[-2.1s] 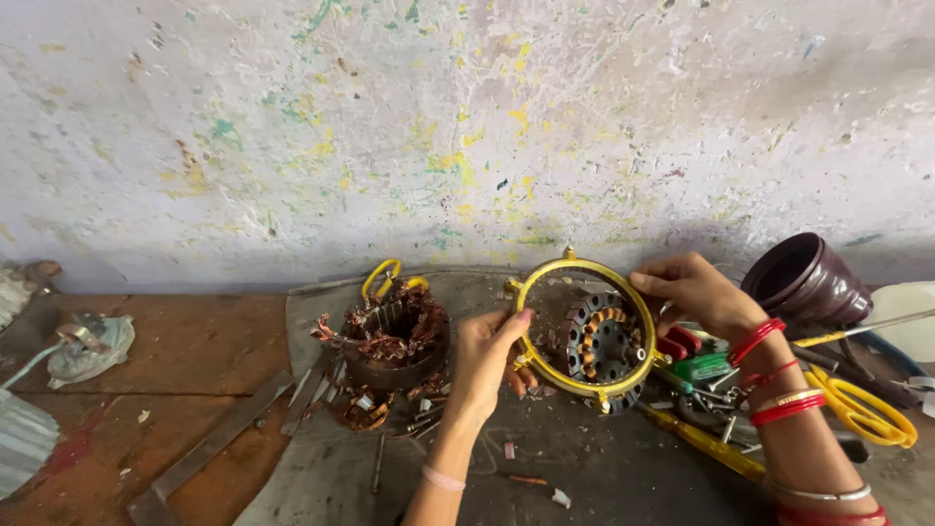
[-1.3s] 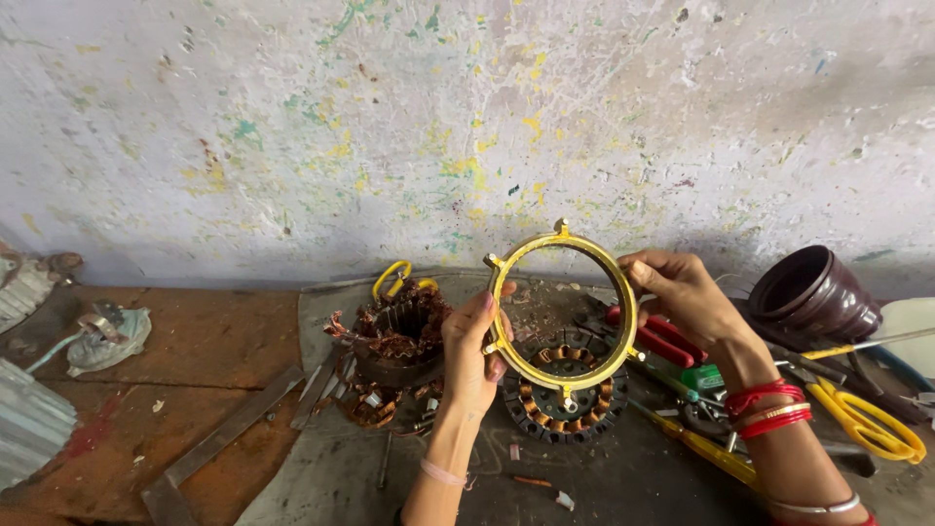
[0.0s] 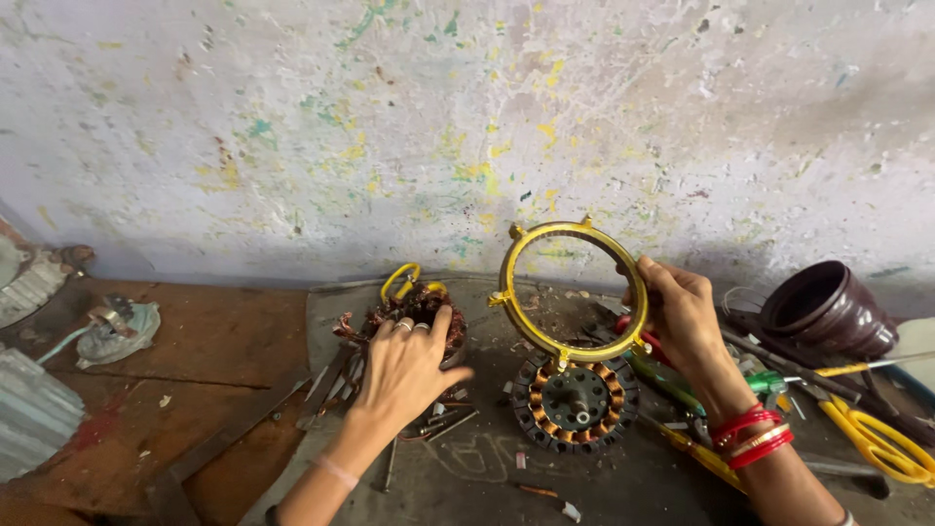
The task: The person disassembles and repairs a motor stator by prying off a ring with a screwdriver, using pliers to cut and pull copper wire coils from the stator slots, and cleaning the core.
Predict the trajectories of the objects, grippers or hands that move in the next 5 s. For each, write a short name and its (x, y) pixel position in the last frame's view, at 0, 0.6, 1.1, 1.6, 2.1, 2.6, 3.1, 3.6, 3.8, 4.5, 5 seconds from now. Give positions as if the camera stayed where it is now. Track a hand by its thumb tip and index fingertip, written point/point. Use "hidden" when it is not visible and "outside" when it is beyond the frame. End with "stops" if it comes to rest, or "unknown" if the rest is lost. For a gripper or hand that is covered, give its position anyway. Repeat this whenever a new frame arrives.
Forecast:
yellow metal ring with lugs: (574, 292) (569, 295) (570, 294) (554, 280) (532, 231) (538, 251) stops
cylindrical stator with frayed copper windings: (415, 330) (345, 289) (227, 304) (227, 313) stops
disc stator with copper coils and shaft: (576, 400) (576, 400) (576, 400) (576, 400) (576, 400) (576, 400) (576, 400) (576, 400) (572, 392) (559, 388) (539, 369)
yellow-handled screwdriver: (698, 454) (698, 454) (698, 454) (698, 454) (698, 454) (698, 454) (698, 454) (698, 454) (679, 460) (656, 414) (634, 403)
left hand: (471, 375)/(439, 306) (368, 239)/(336, 230) (278, 302)/(240, 288) (454, 284)/(441, 260) (484, 249)/(472, 215) (493, 270)/(483, 242) (513, 276)/(491, 271) (560, 335)/(545, 361) (553, 335)/(556, 352) (548, 331)/(545, 356) (527, 315)/(526, 332)
right hand: (648, 261)/(624, 273) (642, 264)/(622, 278) (643, 265)/(624, 284) (638, 263)/(617, 273) (596, 241)/(592, 229) (600, 258)/(595, 248) (645, 239)/(644, 237) (665, 381)/(659, 357) (665, 442)/(675, 414) (689, 435)/(697, 418) (664, 427)/(677, 397)

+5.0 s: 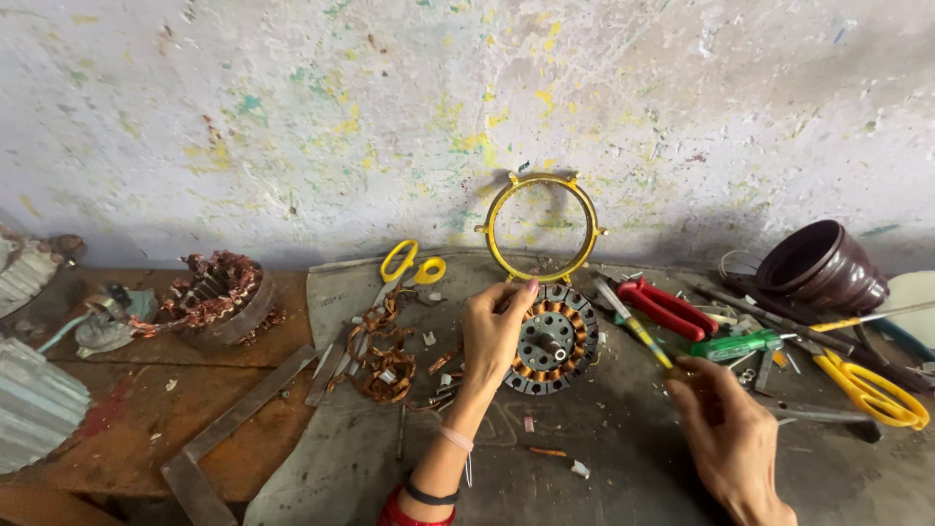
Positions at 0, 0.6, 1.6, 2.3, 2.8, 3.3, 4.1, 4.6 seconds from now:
disc stator with copper coils and shaft: (546, 340) (546, 340) (571, 344) stops
yellow-handled screwdriver: (666, 364) (623, 379) (626, 373) (622, 368) (623, 364) (634, 367) (613, 361) (607, 357)
left hand: (533, 286)/(532, 304) (528, 289)/(532, 310) (532, 289)/(537, 315) (574, 336)/(570, 303) (572, 343)/(575, 307) (572, 339)/(572, 309) (573, 339)/(570, 316) (570, 338)/(562, 309)
right hand: (675, 390)/(686, 360) (636, 403)/(640, 374) (635, 405)/(633, 362) (654, 415)/(618, 353) (656, 418)/(630, 356) (664, 423)/(633, 357) (645, 408)/(616, 346) (640, 398)/(614, 341)

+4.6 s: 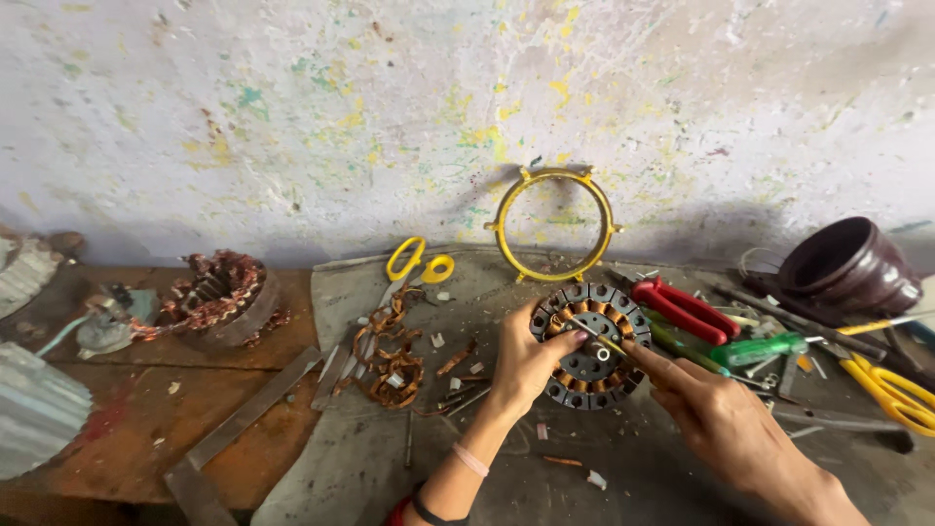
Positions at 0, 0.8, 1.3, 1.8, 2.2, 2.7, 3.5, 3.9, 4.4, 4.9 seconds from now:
disc stator with copper coils and shaft: (590, 346) (565, 332) (570, 330) (570, 331) (577, 332) (580, 325) (586, 318) (589, 317) (593, 321) (597, 325)
yellow-handled screwdriver: (637, 362) (624, 350) (624, 354) (635, 352) (701, 365) (715, 229) (601, 186) (610, 186) (627, 193) (627, 197)
left hand: (587, 335)/(578, 304) (562, 321)/(556, 287) (566, 318)/(535, 285) (569, 321)/(559, 290) (574, 326)/(567, 283) (577, 311)/(552, 261) (598, 309)/(590, 270) (600, 302)/(591, 280) (581, 269)/(581, 297) (585, 276)/(583, 298)
right hand: (660, 399)/(634, 339) (634, 373)/(631, 335) (629, 368)/(642, 366) (640, 371)/(643, 353) (714, 391)/(709, 351) (718, 231)/(712, 215) (595, 168)/(589, 177) (633, 139)/(604, 136) (662, 133)/(631, 154) (671, 137)/(629, 167)

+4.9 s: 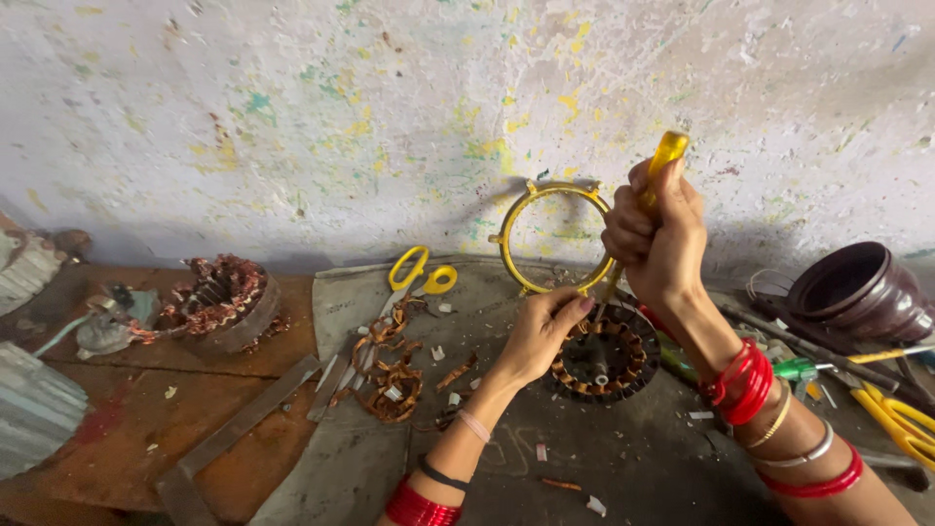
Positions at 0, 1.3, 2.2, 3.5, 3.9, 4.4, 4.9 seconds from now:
disc stator with copper coils and shaft: (600, 354) (580, 314) (613, 350) (595, 314) (599, 354) (589, 349) (585, 349)
yellow-handled screwdriver: (637, 224) (637, 269) (667, 265) (739, 177) (675, 185) (665, 199) (647, 205)
left hand: (590, 302)/(587, 323) (574, 337)/(565, 313) (593, 378)/(610, 344) (599, 323)/(593, 308) (584, 306)/(577, 326) (576, 298)/(570, 317) (577, 293)/(581, 301)
right hand: (685, 163)/(639, 192) (630, 325)/(599, 294) (666, 318)/(668, 290) (798, 104)/(746, 151) (708, 132)/(679, 146) (693, 141)/(674, 164) (664, 155)/(650, 167)

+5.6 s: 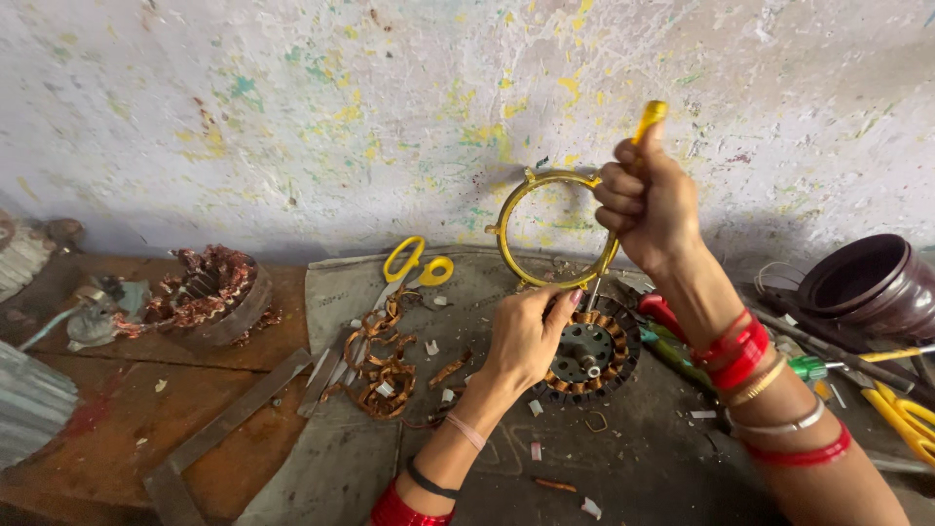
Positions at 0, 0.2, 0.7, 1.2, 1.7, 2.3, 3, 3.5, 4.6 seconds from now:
yellow-handled screwdriver: (624, 200) (600, 199) (598, 229) (608, 232) (603, 223) (613, 227) (615, 247) (621, 244) (623, 224)
left hand: (575, 293)/(576, 298) (570, 292)/(570, 295) (572, 293)/(572, 309) (575, 295)/(570, 307) (581, 298)/(576, 307) (625, 379)/(576, 274) (616, 373)/(576, 277) (609, 352)/(572, 275) (605, 351)/(571, 276)
right hand: (662, 122)/(634, 163) (625, 116)/(605, 159) (639, 128)/(613, 201) (663, 140)/(623, 210) (632, 134)/(611, 195) (612, 138)/(604, 150) (648, 129)/(622, 166) (642, 129)/(640, 188) (658, 115)/(648, 166)

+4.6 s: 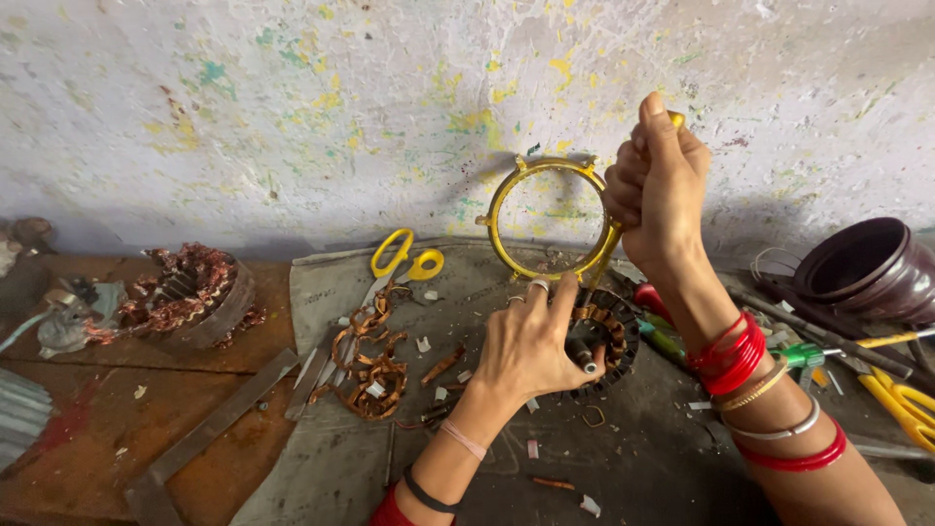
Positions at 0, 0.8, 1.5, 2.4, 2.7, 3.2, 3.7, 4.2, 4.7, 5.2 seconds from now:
yellow-handled screwdriver: (627, 215) (633, 213) (643, 194) (671, 408) (671, 408) (671, 408) (671, 408) (671, 408) (671, 408) hidden
red-handled pliers: (653, 301) (653, 301) (653, 301) (672, 311) (678, 313) (687, 301) (694, 373) (664, 383) (646, 385) (666, 410)
left hand: (605, 346)/(569, 269) (603, 349)/(573, 272) (599, 346)/(570, 268) (609, 375)/(584, 286) (573, 313)/(579, 290) (578, 345)/(578, 294) (575, 340)/(577, 290) (564, 328)/(563, 276) (558, 331)/(574, 289) (570, 340)/(592, 307)
right hand: (660, 99)/(649, 154) (657, 94)/(642, 142) (687, 75)/(668, 133) (637, 305)/(636, 302) (673, 327)/(694, 313) (710, 315)/(719, 309) (711, 370)/(678, 372) (676, 383)/(667, 379) (665, 398)/(639, 346) (696, 431)/(633, 418)

